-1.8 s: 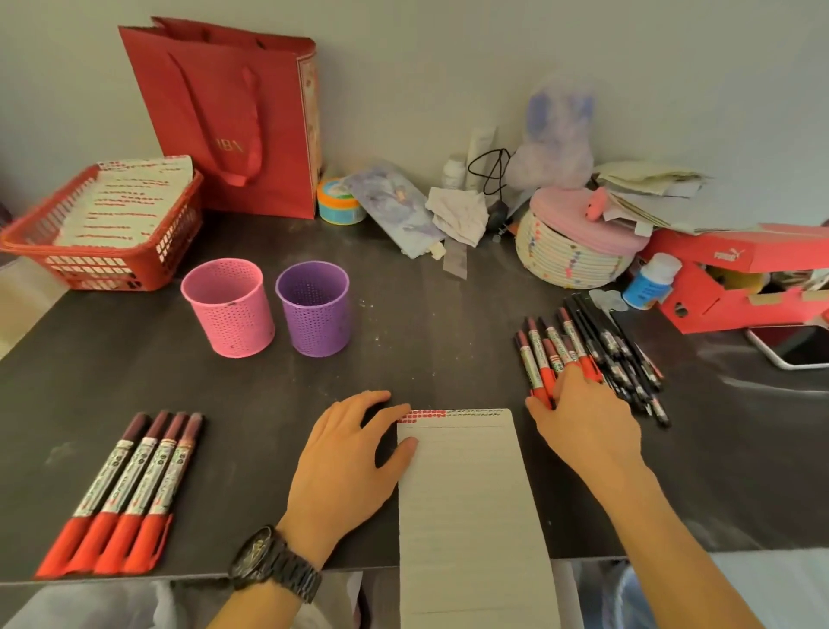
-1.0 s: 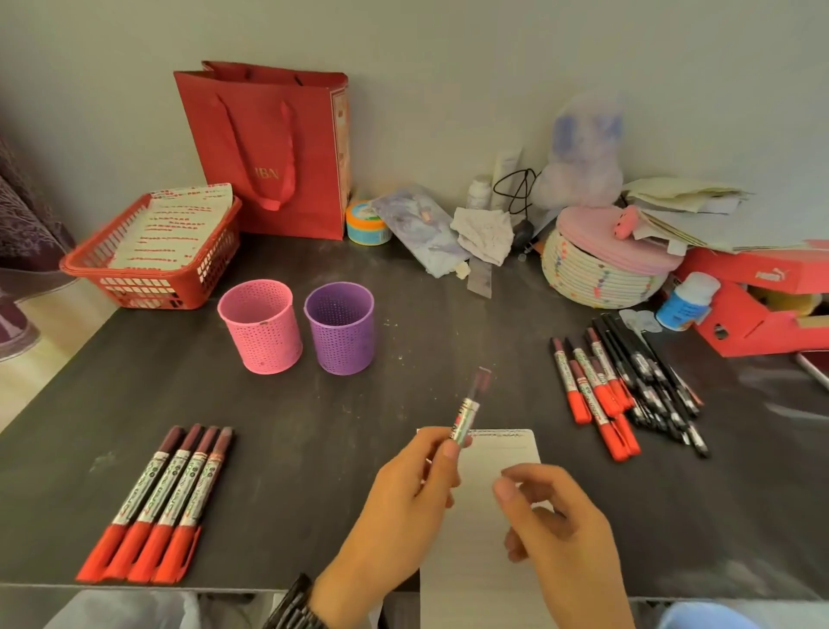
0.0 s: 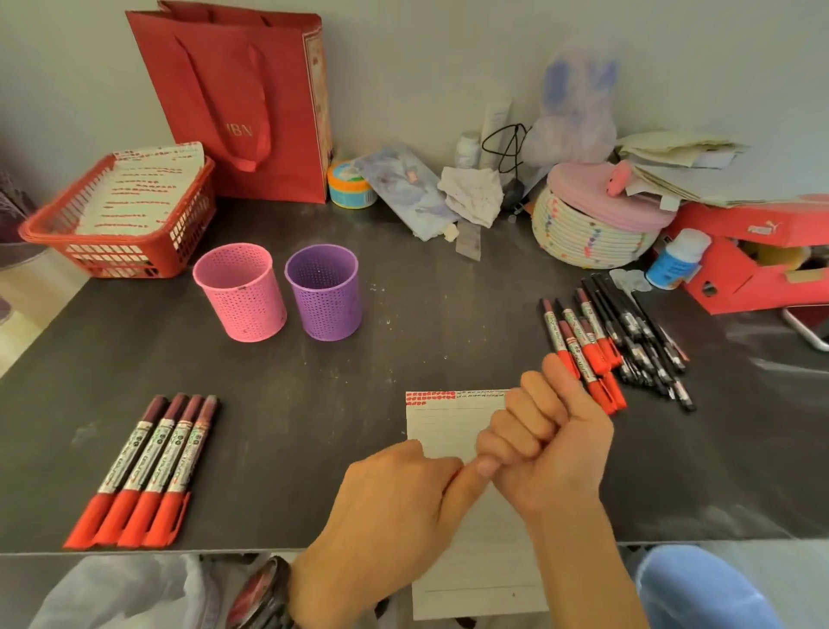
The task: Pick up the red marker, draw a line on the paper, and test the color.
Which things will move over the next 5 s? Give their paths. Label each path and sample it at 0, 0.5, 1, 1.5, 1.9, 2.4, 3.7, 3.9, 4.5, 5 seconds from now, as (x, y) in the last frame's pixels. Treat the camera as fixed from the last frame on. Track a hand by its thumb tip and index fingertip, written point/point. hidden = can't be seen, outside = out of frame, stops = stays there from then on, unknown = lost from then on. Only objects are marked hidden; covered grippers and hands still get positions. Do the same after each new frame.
red marker: (508, 445) (498, 367) (483, 374) (483, 377) (483, 377) (482, 378) (539, 370) (526, 383) (484, 393) (485, 384)
left hand: (483, 460)/(426, 504) (428, 414)/(412, 395) (426, 420)/(409, 396) (426, 418)/(408, 393) (425, 418)/(406, 394) (426, 417)/(409, 390) (390, 384)/(393, 393) (421, 393)/(430, 371) (433, 406)/(438, 381) (450, 385)/(447, 342)
right hand: (542, 358)/(562, 423) (537, 320)/(469, 354) (453, 362)/(465, 386) (454, 369)/(461, 384) (454, 370)/(461, 385) (455, 370)/(460, 383) (531, 364)/(522, 366) (516, 379)/(510, 376) (492, 388)/(487, 381) (493, 402)/(480, 382)

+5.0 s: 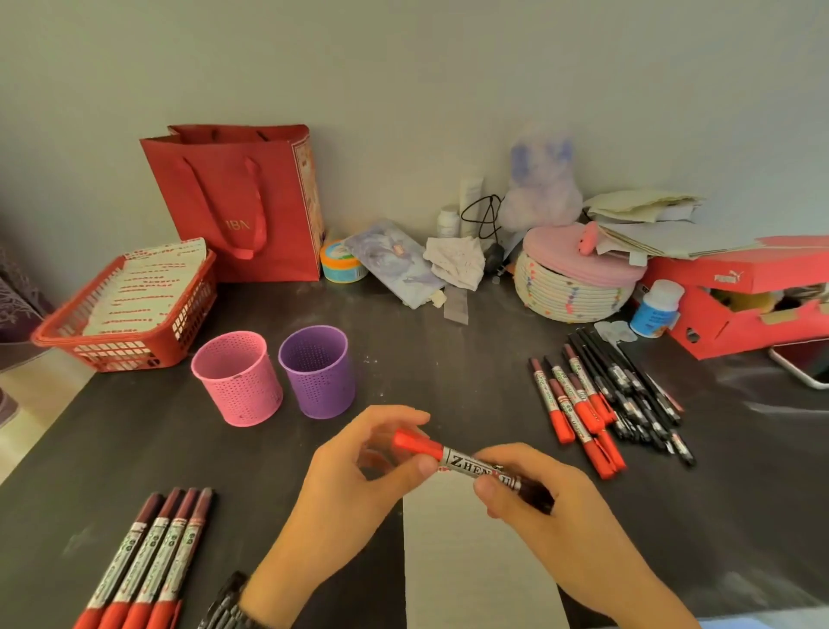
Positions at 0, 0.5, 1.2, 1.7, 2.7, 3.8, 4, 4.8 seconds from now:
red marker: (469, 466) (458, 479) (473, 517) (416, 532) (78, 580) (101, 573) (102, 570) (88, 585)
left hand: (434, 470)/(429, 425) (390, 333)/(434, 348) (429, 382)/(410, 445) (389, 516)/(403, 513) (50, 621)/(63, 602) (62, 617)/(77, 594) (65, 615)/(82, 591) (370, 506)/(371, 466)
right hand: (478, 483)/(465, 463) (459, 494)/(450, 482) (483, 536)/(478, 527) (424, 532)/(415, 524) (273, 591)/(285, 550) (276, 590)/(286, 548) (274, 589)/(285, 547) (440, 463)/(435, 444)

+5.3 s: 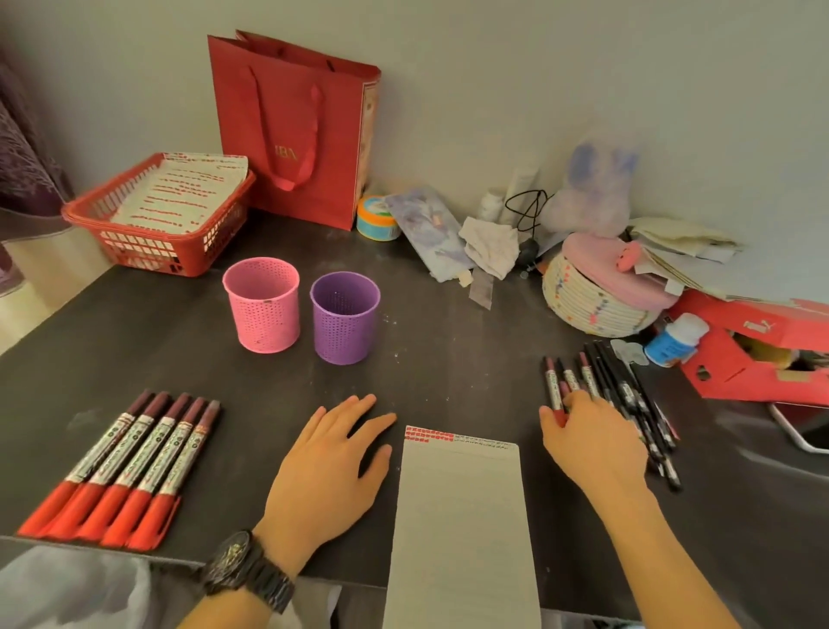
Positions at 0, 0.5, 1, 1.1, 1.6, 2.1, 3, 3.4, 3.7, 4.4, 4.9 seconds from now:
red marker: (554, 392) (532, 398) (484, 492) (494, 505) (502, 512) (517, 414) (487, 417) stops
left hand: (389, 445)/(393, 405) (390, 443)/(394, 406) (434, 463)/(422, 511) (443, 477)/(414, 523) (447, 489)/(407, 552) (426, 433)/(407, 433) (417, 450)/(411, 425) stops
right hand: (545, 404)/(567, 408) (514, 417)/(506, 421) (480, 479)/(469, 460) (516, 459)/(505, 472) (522, 428)/(536, 502) (561, 386)/(499, 398) (458, 407)/(464, 427) stops

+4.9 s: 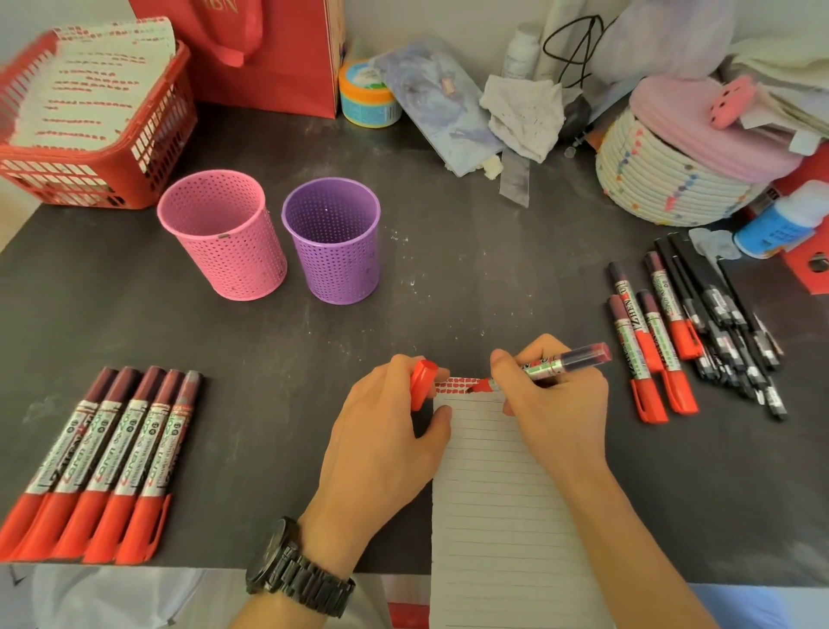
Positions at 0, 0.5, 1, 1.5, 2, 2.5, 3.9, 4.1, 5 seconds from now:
red marker: (540, 370) (571, 364) (596, 410) (585, 421) (521, 424) (469, 493) outside outside (14, 470)
lined paper sheet: (510, 506) (510, 506) (510, 506) (510, 506) (527, 534) (548, 537) (500, 533) stops
left hand: (453, 411)/(442, 373) (454, 410)/(440, 380) (452, 397)/(447, 409) (475, 430)/(468, 390) (458, 420)/(466, 388) (336, 326)/(403, 352) (138, 627)/(171, 589) outside outside/(11, 474)
right hand: (498, 351)/(507, 378) (530, 328)/(537, 366) (583, 381)/(579, 402) (581, 404)/(569, 406) (520, 423)/(513, 401) (478, 524)/(458, 467) (224, 602)/(219, 541) (298, 511)/(295, 467) (373, 465)/(383, 415)

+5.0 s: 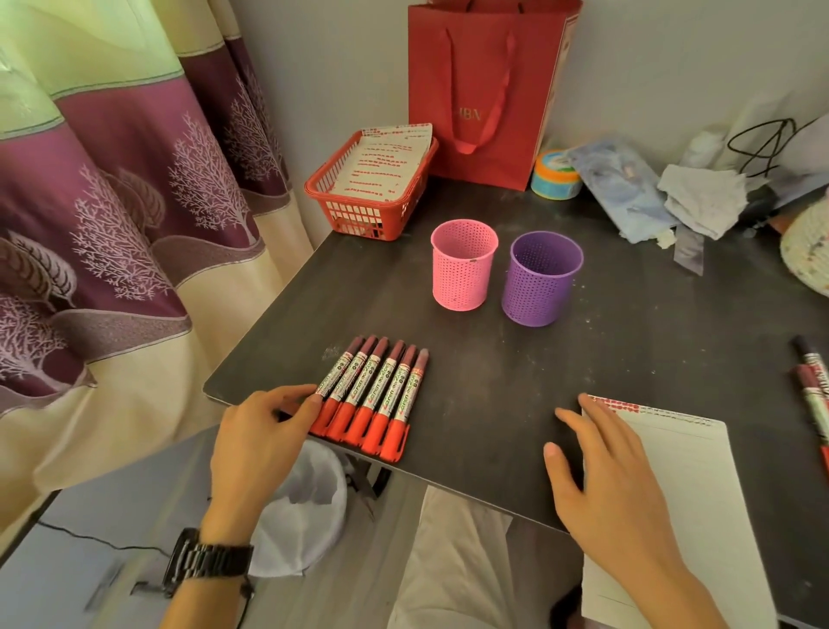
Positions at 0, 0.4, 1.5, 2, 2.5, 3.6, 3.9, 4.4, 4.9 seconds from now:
red marker: (817, 409) (817, 409) outside (804, 422) (646, 424) (733, 518) (762, 512) outside (741, 389)
left hand: (315, 391)/(320, 385) (317, 393)/(320, 387) (615, 421)/(605, 381) (617, 417)/(606, 374) (632, 394)/(660, 403) (661, 453)/(624, 515) (660, 461)/(634, 521) (607, 388)/(580, 441) (629, 428)/(613, 391)
right hand: (550, 451)/(558, 417) (549, 453)/(559, 420) (821, 462)/outside (828, 466)/(826, 457) (651, 499)/(651, 492) (757, 459)/(763, 518) (764, 442)/(795, 523) outside/(828, 438) (682, 359)/(680, 384)

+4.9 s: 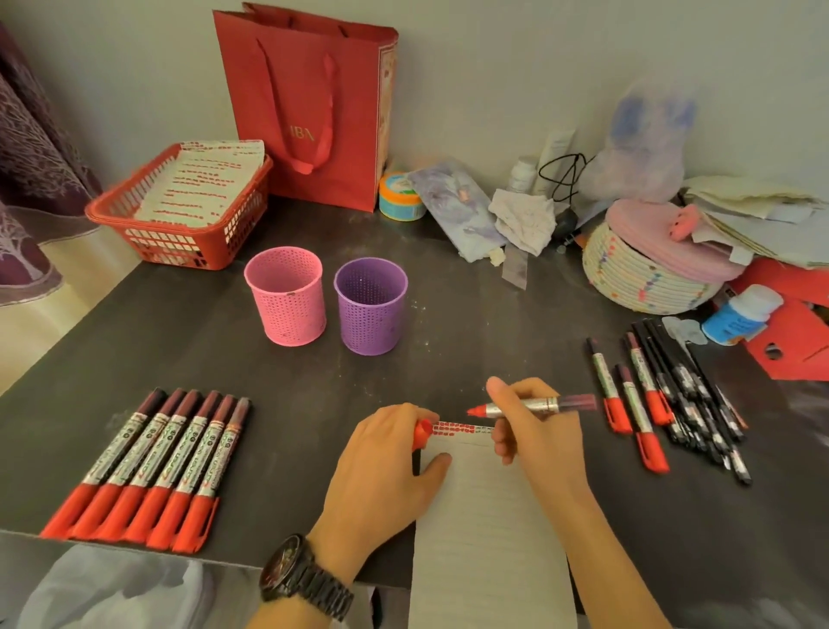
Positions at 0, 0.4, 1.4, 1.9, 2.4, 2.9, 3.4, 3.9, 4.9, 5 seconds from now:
red marker: (532, 406) (522, 414) (514, 416) (515, 416) (533, 410) (523, 401) (512, 403) (487, 414) (467, 412) (466, 408)
left hand: (455, 453)/(442, 416) (449, 452)/(439, 419) (443, 444)/(435, 422) (444, 445)/(435, 422) (446, 443)/(436, 422) (427, 419)/(428, 409) (443, 431)/(439, 409) (449, 441)/(455, 418) (435, 429)/(435, 397) (432, 426)/(424, 384)
right hand: (491, 379)/(494, 403) (486, 395)/(498, 419) (482, 403)/(490, 418) (484, 403)/(492, 418) (497, 383)/(507, 410) (518, 391)/(508, 399) (518, 375)/(505, 417) (502, 387)/(493, 428) (498, 385)/(500, 425) (504, 388)/(498, 420)

